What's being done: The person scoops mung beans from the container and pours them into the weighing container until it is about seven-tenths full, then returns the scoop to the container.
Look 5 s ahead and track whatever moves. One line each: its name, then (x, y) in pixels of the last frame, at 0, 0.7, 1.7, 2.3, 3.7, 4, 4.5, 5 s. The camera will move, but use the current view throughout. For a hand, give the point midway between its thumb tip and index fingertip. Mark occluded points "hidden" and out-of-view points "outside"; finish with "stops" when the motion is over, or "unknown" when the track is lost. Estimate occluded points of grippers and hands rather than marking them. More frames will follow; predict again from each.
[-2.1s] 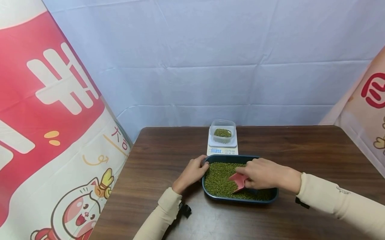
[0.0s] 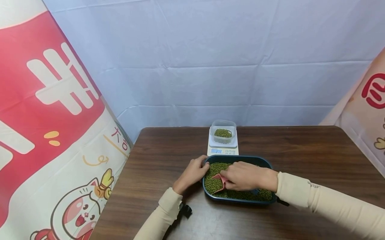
pink plastic scoop: (220, 183) (221, 182) (222, 179) (225, 175) (228, 163) (228, 160) (229, 154) (230, 148)
right hand: (231, 182) (233, 182) (238, 179) (243, 176) (248, 164) (249, 161) (248, 157) (249, 151)

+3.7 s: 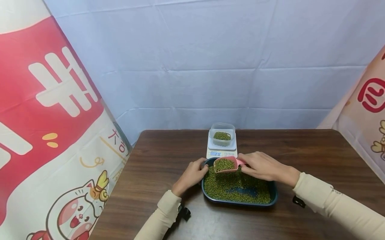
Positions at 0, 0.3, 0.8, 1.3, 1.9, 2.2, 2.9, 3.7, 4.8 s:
pink plastic scoop: (227, 165) (227, 161) (228, 156) (229, 150) (232, 142) (231, 139) (232, 132) (235, 129) (236, 130)
right hand: (247, 166) (248, 163) (247, 159) (247, 153) (249, 145) (247, 142) (249, 136) (250, 133) (249, 131)

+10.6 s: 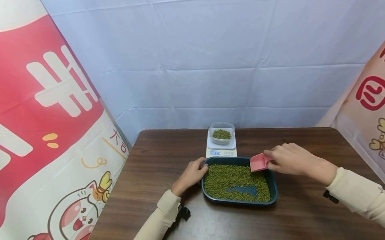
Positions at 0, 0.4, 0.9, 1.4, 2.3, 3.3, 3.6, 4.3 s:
pink plastic scoop: (259, 163) (261, 164) (260, 167) (257, 168) (250, 168) (242, 168) (240, 168) (234, 167)
right hand: (273, 162) (274, 163) (271, 166) (269, 166) (263, 168) (254, 168) (252, 168) (247, 167)

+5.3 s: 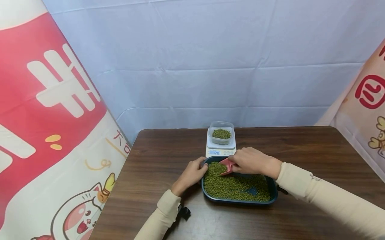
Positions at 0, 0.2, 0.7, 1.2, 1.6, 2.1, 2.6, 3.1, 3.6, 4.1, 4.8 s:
pink plastic scoop: (227, 166) (226, 166) (221, 167) (219, 167) (218, 168) (219, 169) (219, 168) (220, 167) (222, 166) (224, 164) (227, 159)
right hand: (238, 166) (236, 167) (233, 167) (232, 168) (231, 168) (231, 170) (233, 169) (237, 169) (240, 168) (243, 166) (246, 161)

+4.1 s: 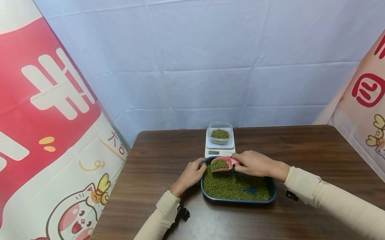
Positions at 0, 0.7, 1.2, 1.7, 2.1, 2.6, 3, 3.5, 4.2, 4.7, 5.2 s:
pink plastic scoop: (223, 164) (225, 159) (227, 151) (228, 143) (229, 137) (230, 130) stops
right hand: (241, 166) (245, 161) (246, 154) (247, 146) (247, 140) (247, 134) (245, 132) stops

